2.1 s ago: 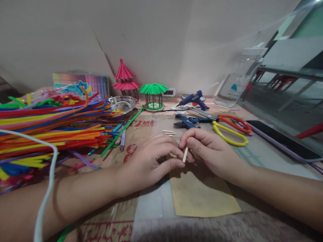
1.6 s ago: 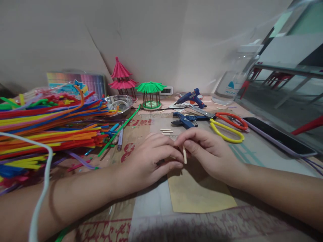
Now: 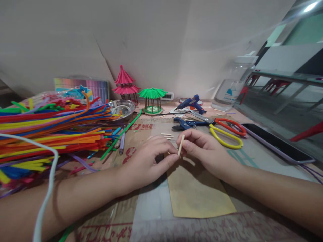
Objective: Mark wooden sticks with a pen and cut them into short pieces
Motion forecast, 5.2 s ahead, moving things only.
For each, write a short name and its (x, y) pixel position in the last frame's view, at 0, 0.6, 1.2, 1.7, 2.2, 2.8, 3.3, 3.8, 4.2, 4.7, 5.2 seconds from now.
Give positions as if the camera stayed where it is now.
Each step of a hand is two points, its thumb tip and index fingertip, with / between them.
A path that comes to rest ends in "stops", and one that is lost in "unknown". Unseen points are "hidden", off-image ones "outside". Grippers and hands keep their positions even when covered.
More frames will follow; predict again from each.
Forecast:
yellow sandpaper sheet: (197, 190) (197, 190) (197, 190) (197, 190) (197, 190) (197, 190) (197, 190) (197, 190) (197, 190) (195, 172) (184, 161)
longer wooden stick: (181, 145) (176, 153) hidden hidden hidden (176, 147) (176, 150) (175, 153) (179, 147) (190, 124) (192, 121)
left hand: (179, 157)/(177, 161) (176, 169)/(171, 157) (173, 168)/(170, 159) (174, 168)/(170, 158) (174, 168)/(169, 157) (175, 161)/(173, 152) (175, 156)/(172, 155) (173, 155)/(169, 161) (160, 134)/(156, 141) (180, 191)/(172, 172) (154, 148)/(158, 149)
right hand: (179, 143)/(180, 145) (177, 152)/(178, 157) (176, 156)/(176, 162) (176, 157)/(176, 163) (176, 157)/(177, 163) (178, 143)/(181, 145) (175, 153)/(178, 151) (175, 152)/(176, 156) (178, 145)/(178, 150) (189, 123)/(189, 129) (191, 122)/(191, 128)

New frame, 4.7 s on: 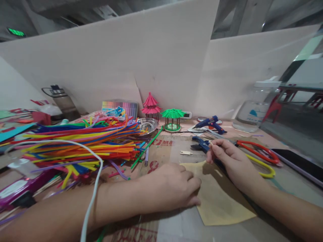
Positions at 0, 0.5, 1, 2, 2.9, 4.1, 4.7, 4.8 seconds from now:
yellow sandpaper sheet: (218, 192) (207, 178) (202, 169) (147, 117) (153, 126) stops
longer wooden stick: (211, 144) (213, 141) (210, 145) hidden hidden (204, 173) (198, 176) (198, 177)
clear plastic triangle ruler: hidden hidden hidden (188, 161) (211, 185) (215, 193) (212, 189) (211, 189)
left hand: (202, 210)/(193, 190) (178, 162)/(181, 164) (190, 187)/(185, 182) (147, 125)/(144, 128) (197, 196)/(204, 183) (205, 218)/(196, 197) (205, 210)/(201, 191) (204, 211)/(203, 190)
right hand: (210, 143)/(210, 149) (212, 143)/(212, 147) (208, 145)/(209, 151) (216, 136)/(216, 141) (223, 147)/(222, 153) (205, 173)/(204, 175) (205, 175)/(198, 178) (205, 176)/(198, 179)

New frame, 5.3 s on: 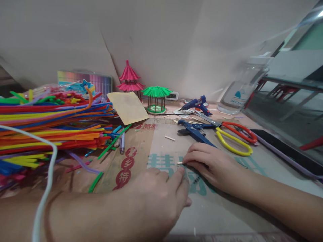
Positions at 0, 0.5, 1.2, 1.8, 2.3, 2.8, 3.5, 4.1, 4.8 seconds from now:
short wooden stick: (170, 138) (169, 143) (191, 158) (195, 161) (216, 145) (208, 146) (208, 151) (187, 162) (202, 140)
clear plastic triangle ruler: (194, 176) (187, 178) stops
left hand: (186, 194)/(182, 181) (167, 142)/(167, 143) (186, 162)/(184, 161) (186, 164)/(185, 160) (178, 161)/(179, 153) (175, 159)/(179, 154) (177, 159)/(180, 152) (184, 167)/(183, 167) (177, 124)/(177, 119)
right hand: (189, 161)/(184, 166) (189, 161)/(184, 166) (192, 156)/(186, 156) (191, 160)/(190, 161) (205, 151)/(208, 150) (202, 149)/(198, 154) (201, 156)/(203, 161) (182, 168)/(185, 175) (200, 144)/(202, 151)

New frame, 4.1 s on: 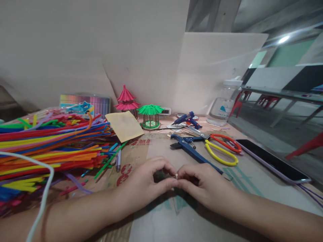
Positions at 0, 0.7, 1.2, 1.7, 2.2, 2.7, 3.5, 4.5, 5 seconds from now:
short wooden stick: (177, 177) (191, 155) (190, 159) (188, 159) (187, 158) (190, 156) (190, 153) (173, 151) (154, 153)
small bunch of short wooden sticks: hidden hidden hidden hidden hidden hidden hidden (173, 149) (154, 152)
left hand: (176, 182)/(175, 181) (171, 139)/(171, 134) (164, 138)/(164, 133) (166, 138)/(165, 133) (163, 134)/(161, 129) (163, 130)/(161, 125) (174, 132)/(171, 135) (176, 156)/(169, 166) (156, 160)/(148, 166)
right hand: (175, 183)/(178, 190) (191, 158)/(194, 164) (192, 163)/(196, 168) (191, 165)/(195, 170) (190, 164)/(192, 169) (187, 157)/(190, 162) (188, 155)/(189, 160) (167, 162)/(176, 166) (147, 167)/(156, 169)

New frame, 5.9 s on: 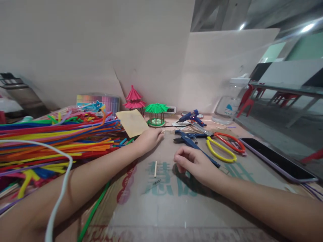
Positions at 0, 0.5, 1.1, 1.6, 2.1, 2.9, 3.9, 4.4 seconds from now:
short wooden stick: hidden hidden hidden hidden (166, 143) (169, 155) stops
small bunch of short wooden sticks: (163, 132) (156, 141) hidden hidden hidden (162, 142) stops
lavender pen: (134, 146) (134, 146) (134, 146) (134, 146) (134, 146) (134, 146) (127, 160) (182, 183)
clear plastic triangle ruler: (156, 179) (156, 179) (156, 179) (146, 190) (170, 175) (184, 174) (182, 178) (182, 178)
left hand: (164, 139)/(162, 135) (156, 143)/(153, 142) (165, 137)/(165, 130) (158, 139)/(158, 132) (166, 142)/(166, 140) (165, 157)/(164, 159) (134, 146)/(134, 147) (180, 153)/(174, 154)
right hand: (173, 158)/(177, 164) (153, 182)/(158, 185) (151, 185)/(155, 189) outside/(151, 215) (183, 191)/(175, 186) (186, 171)/(184, 171) (201, 143)/(200, 143) (189, 174)/(174, 162)

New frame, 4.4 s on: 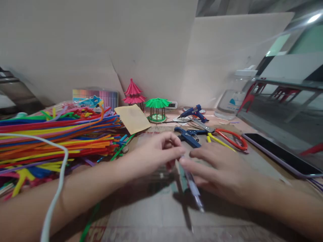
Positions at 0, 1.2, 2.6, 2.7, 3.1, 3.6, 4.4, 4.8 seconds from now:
longer wooden stick: hidden (177, 158) (187, 161) (186, 162) (184, 165) (181, 163) (178, 164) (178, 164)
lavender pen: (192, 184) (205, 146) (201, 155) (199, 153) (195, 153) (193, 155) (190, 159) (190, 158)
left hand: (185, 149)/(179, 150) (170, 158)/(168, 158) (185, 183)/(182, 181) (182, 195)/(186, 186) (172, 194)/(185, 185) (176, 194)/(188, 181) (176, 196)/(186, 177) (176, 198)/(186, 177)
right hand: (194, 171)/(178, 159) (197, 159)/(198, 157) (191, 161)/(191, 164) (192, 162)/(192, 164) (192, 162)/(187, 164) (192, 162)/(184, 165) stops

